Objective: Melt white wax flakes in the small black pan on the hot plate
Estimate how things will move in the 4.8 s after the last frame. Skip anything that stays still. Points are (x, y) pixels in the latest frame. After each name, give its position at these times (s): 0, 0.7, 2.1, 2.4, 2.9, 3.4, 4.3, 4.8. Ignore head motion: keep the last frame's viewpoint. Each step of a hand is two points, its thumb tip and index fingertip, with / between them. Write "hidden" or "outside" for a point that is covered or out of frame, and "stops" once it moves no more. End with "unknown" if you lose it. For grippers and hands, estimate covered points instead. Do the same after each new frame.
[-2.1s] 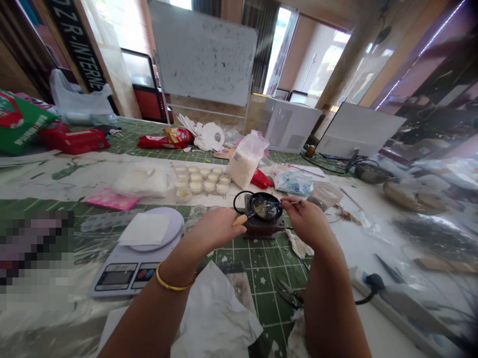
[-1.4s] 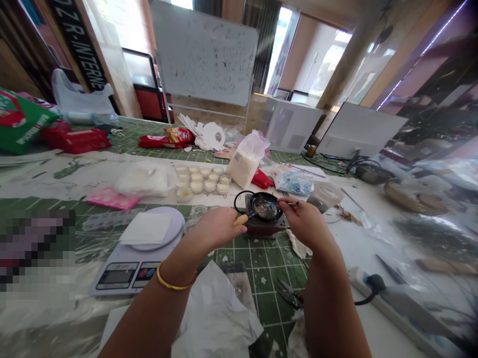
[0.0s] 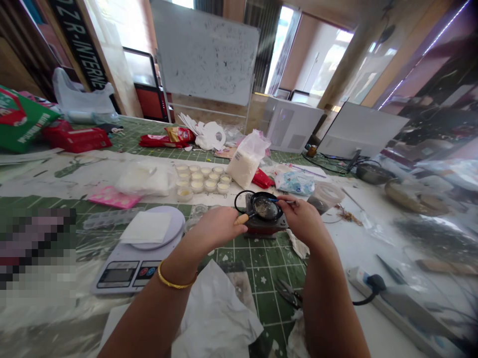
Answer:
thin blue stirring stick: (285, 202) (277, 202) (290, 209) (289, 201) (282, 205) (297, 204) (294, 200) (300, 200)
right hand: (282, 201)/(276, 198) (275, 203)/(269, 198) (286, 207)/(281, 211) (285, 200)/(280, 200) (279, 205)/(274, 206) (301, 195)/(300, 201) (296, 188)/(300, 198) (296, 190)/(296, 198)

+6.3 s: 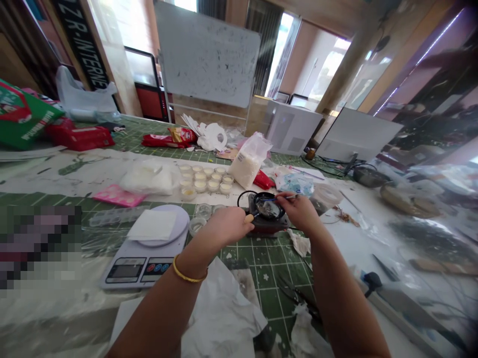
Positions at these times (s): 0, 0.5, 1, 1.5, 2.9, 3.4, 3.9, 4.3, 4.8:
thin blue stirring stick: (283, 197) (295, 203) (285, 199) (292, 203) (293, 200) (287, 204) (296, 207) (295, 202) (284, 207)
right hand: (285, 199)/(281, 202) (289, 200)/(286, 208) (286, 200)/(282, 203) (282, 202)/(279, 205) (290, 199)/(288, 200) (285, 201)/(281, 202) (295, 204)/(293, 207) (292, 203)/(290, 203) (286, 206)/(281, 205)

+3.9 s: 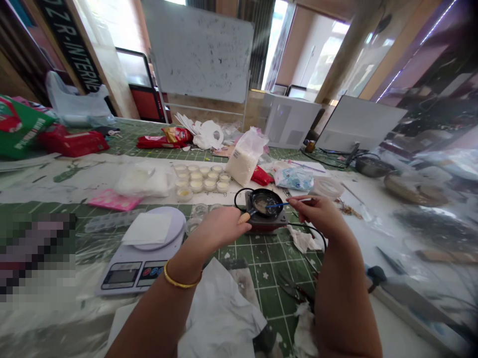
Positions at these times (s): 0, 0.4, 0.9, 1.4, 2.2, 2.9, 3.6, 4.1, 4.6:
thin blue stirring stick: (293, 202) (292, 198) (280, 203) (304, 200) (295, 202) (294, 201) (306, 199) (318, 195) (314, 190)
right hand: (291, 200)/(290, 203) (288, 198)/(286, 198) (281, 202)/(278, 201) (298, 195)/(300, 211) (289, 199)/(288, 205) (287, 196)/(288, 207) (307, 189)/(305, 198) (317, 184)/(317, 198) (315, 184)/(313, 190)

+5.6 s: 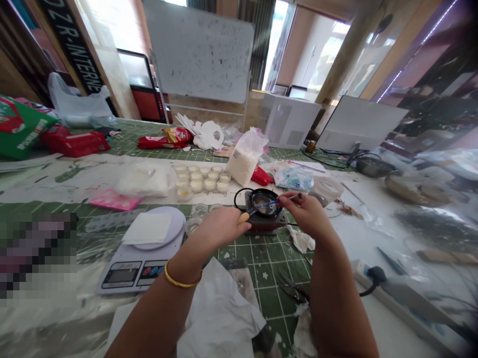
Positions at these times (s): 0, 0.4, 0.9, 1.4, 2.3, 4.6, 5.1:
thin blue stirring stick: (281, 200) (282, 197) (300, 198) (317, 196) (323, 194) (217, 315) hidden
left hand: (251, 224)/(237, 229) (252, 224)/(237, 230) (251, 223)/(236, 230) (251, 224)/(237, 230) (251, 223)/(236, 232) (188, 150)/(195, 169) (245, 207)/(254, 232)
right hand: (288, 197)/(285, 199) (289, 197)/(285, 198) (297, 193)/(295, 198) (316, 187)/(312, 199) (322, 186)/(318, 197) outside (291, 271)/(286, 269)

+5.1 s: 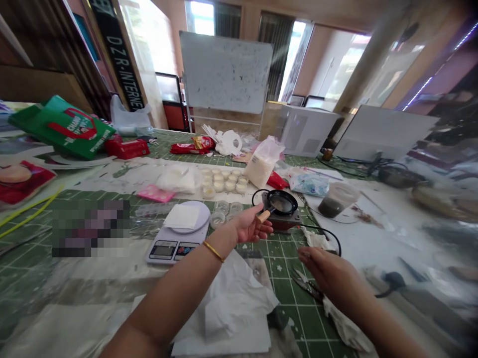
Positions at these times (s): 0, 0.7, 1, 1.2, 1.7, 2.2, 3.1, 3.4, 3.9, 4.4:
small black pan with wooden handle: (282, 203) (258, 192) (217, 197) (208, 197) (212, 194) (217, 195) (217, 195) (216, 196) (219, 196) (221, 197)
small crumpled white tissue: (318, 241) (318, 241) (318, 241) (318, 241) (316, 241) (314, 242) (281, 196) (292, 199) (280, 199) (277, 204)
left hand: (263, 203)/(270, 225) (240, 202)/(239, 217) (202, 212)/(200, 226) (192, 213)/(190, 227) (195, 213)/(193, 228) (197, 212)/(195, 227) (197, 213)/(195, 228) (197, 214)/(195, 229) (201, 214)/(197, 229) (203, 215)/(201, 229)
right hand: (303, 257)/(298, 257) (278, 249)/(271, 232) (274, 237)/(258, 218) (274, 233)/(261, 217) (289, 231)/(295, 237) (320, 244)/(316, 237) (282, 198)/(284, 200) (295, 198)/(295, 201) (284, 200)/(285, 201) (282, 205)/(282, 206)

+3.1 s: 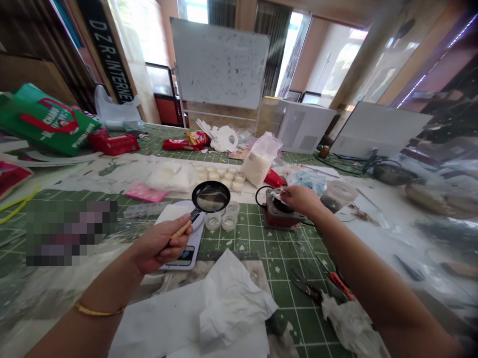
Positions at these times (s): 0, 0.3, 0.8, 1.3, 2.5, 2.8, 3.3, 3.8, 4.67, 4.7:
small black pan with wooden handle: (211, 197) (210, 197) (214, 198) (215, 198) (219, 207) (221, 208) (224, 209) (231, 213) (238, 225) (238, 224)
thin blue stirring stick: hidden hidden hidden hidden hidden hidden hidden (294, 266) (285, 268) (284, 267)
small crumpled white tissue: (279, 195) (290, 198) (278, 198) (274, 203) (281, 250) (285, 248) stops
left hand: (190, 215)/(188, 231) (189, 216)/(187, 233) (194, 216)/(190, 232) (197, 217)/(194, 232) (206, 222)/(200, 238) (209, 223)/(201, 239) (212, 227)/(202, 241) (212, 234)/(202, 243) (213, 239)/(204, 247) (213, 240)/(204, 247)
right hand: (280, 197)/(282, 199) (293, 197)/(294, 200) (283, 199)/(283, 200) (281, 204)/(280, 206) (284, 246)/(281, 245) (285, 249)/(281, 248) (288, 250)/(282, 253) (298, 245)/(290, 262) (284, 270)/(273, 259) (283, 269)/(271, 259)

